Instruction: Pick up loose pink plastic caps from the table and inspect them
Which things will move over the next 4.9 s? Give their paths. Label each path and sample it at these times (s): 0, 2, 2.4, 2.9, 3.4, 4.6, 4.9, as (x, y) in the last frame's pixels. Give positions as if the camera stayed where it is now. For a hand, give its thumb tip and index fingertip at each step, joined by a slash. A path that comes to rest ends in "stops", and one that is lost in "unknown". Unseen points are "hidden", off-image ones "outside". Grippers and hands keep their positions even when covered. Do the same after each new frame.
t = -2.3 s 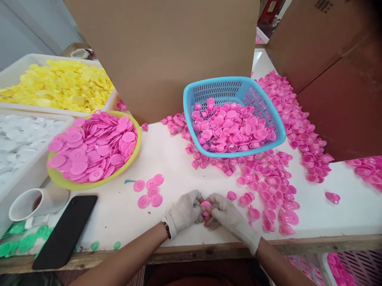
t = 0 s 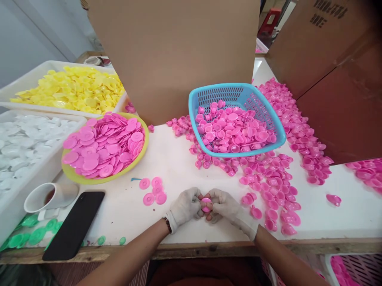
flat pink plastic cap: (158, 190) (197, 170) (251, 195) (256, 197) (222, 196) (213, 198) hidden
small pink plastic cup: hidden hidden hidden (236, 202) (212, 195) (217, 206) hidden
left hand: (206, 203)/(203, 203) (247, 211)/(245, 201) (221, 193)/(225, 191) (239, 203)/(240, 202) (212, 195)/(216, 192) (215, 204)/(216, 199) (170, 193)/(167, 175)
right hand: (203, 204)/(205, 201) (200, 173)/(198, 173) (250, 196)/(245, 189) (259, 203)/(255, 188) (224, 197)/(221, 196) (216, 196)/(216, 197) (263, 171)/(259, 153)

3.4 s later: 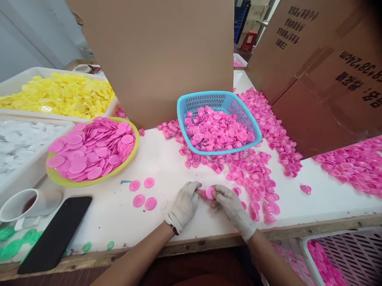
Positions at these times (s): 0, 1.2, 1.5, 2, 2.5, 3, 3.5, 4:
flat pink plastic cap: (210, 193) (202, 195) hidden hidden hidden hidden hidden hidden
flat pink plastic cap: (149, 183) (149, 183) (148, 182) (168, 179) (187, 177) stops
small pink plastic cup: (200, 192) (205, 202) hidden hidden hidden hidden hidden hidden
left hand: (200, 191)/(204, 189) (203, 200)/(204, 196) (160, 193)/(157, 176) (196, 191)/(193, 172) (200, 194)/(203, 189) (198, 208)/(202, 208) (189, 190)/(193, 188) (208, 191)/(207, 191)
right hand: (211, 192)/(209, 193) (204, 193)/(204, 194) (241, 165)/(238, 150) (215, 196)/(212, 180) (219, 198)/(217, 197) (227, 202)/(221, 202) (230, 209)/(224, 210) (233, 210)/(223, 204)

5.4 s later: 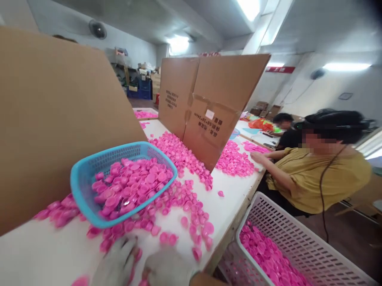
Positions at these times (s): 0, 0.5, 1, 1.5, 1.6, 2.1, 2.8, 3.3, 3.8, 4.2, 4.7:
flat pink plastic cap: (107, 278) (107, 278) (107, 278) (107, 278) (107, 278) (107, 278) (107, 278) (107, 278) (107, 278) (107, 278) outside
left hand: (129, 251)/(138, 244) outside outside outside outside outside outside outside outside outside/(135, 285) outside
right hand: (149, 269)/(151, 260) (168, 249)/(163, 247) (168, 254)/(166, 263) outside outside outside outside outside outside (122, 263)/(111, 266) (124, 281)/outside

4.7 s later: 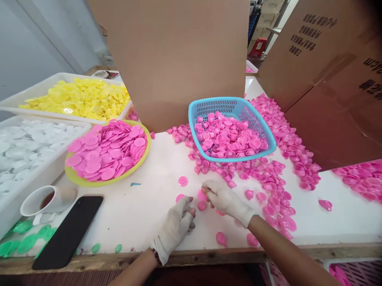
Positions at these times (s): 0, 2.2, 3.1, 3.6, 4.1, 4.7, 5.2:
flat pink plastic cap: (183, 181) (194, 183) (201, 207) hidden hidden hidden hidden
flat pink plastic cap: (180, 199) (180, 199) (180, 199) (180, 199) (189, 202) (200, 207) (201, 203)
left hand: (193, 209)/(194, 201) (190, 212)/(192, 207) (203, 210)/(199, 205) (223, 242)/(227, 233) (201, 211)/(203, 208) (202, 203)/(199, 207) (204, 194)/(197, 197)
right hand: (209, 193)/(205, 197) (199, 184)/(201, 191) (202, 206)/(200, 204) (208, 182)/(203, 175) unknown

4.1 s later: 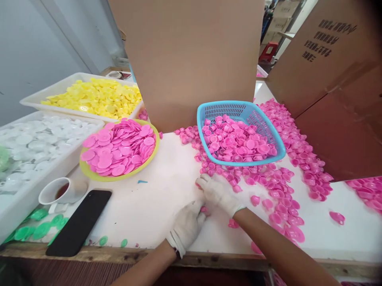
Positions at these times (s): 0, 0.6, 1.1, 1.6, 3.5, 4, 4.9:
flat pink plastic cap: (193, 203) (204, 208) (205, 204) (205, 202) hidden hidden hidden
handful of flat pink caps: hidden hidden hidden hidden (140, 142) (131, 140) (199, 195)
left hand: (205, 212)/(207, 210) (207, 205)/(203, 208) (210, 196)/(202, 198) (211, 201)/(203, 198) (145, 148)/(141, 140) (135, 139)/(130, 130) (193, 185)/(194, 176)

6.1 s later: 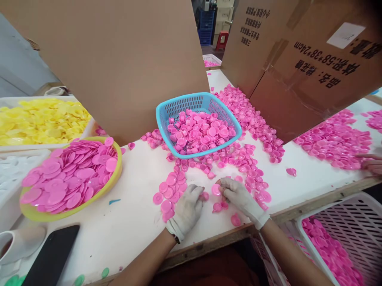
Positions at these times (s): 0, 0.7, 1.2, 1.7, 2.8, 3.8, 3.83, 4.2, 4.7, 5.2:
flat pink plastic cap: (217, 189) (206, 195) (205, 196) hidden hidden hidden hidden hidden hidden hidden
left hand: (201, 197)/(206, 193) (203, 195)/(202, 193) (201, 199)/(202, 193) (217, 223)/(218, 215) (203, 201)/(201, 201) (205, 207)/(202, 202) (205, 208)/(202, 202) (204, 209)/(201, 202) (227, 225)/(231, 221) (203, 201)/(206, 202)
right hand: (219, 189)/(217, 188) (207, 195)/(206, 195) (205, 195)/(205, 196) (197, 180)/(193, 177) (208, 204)/(207, 204) (202, 202)/(204, 200) (202, 201)/(204, 201) (205, 201)/(205, 201) (198, 181)/(193, 180) (193, 182)/(190, 181)

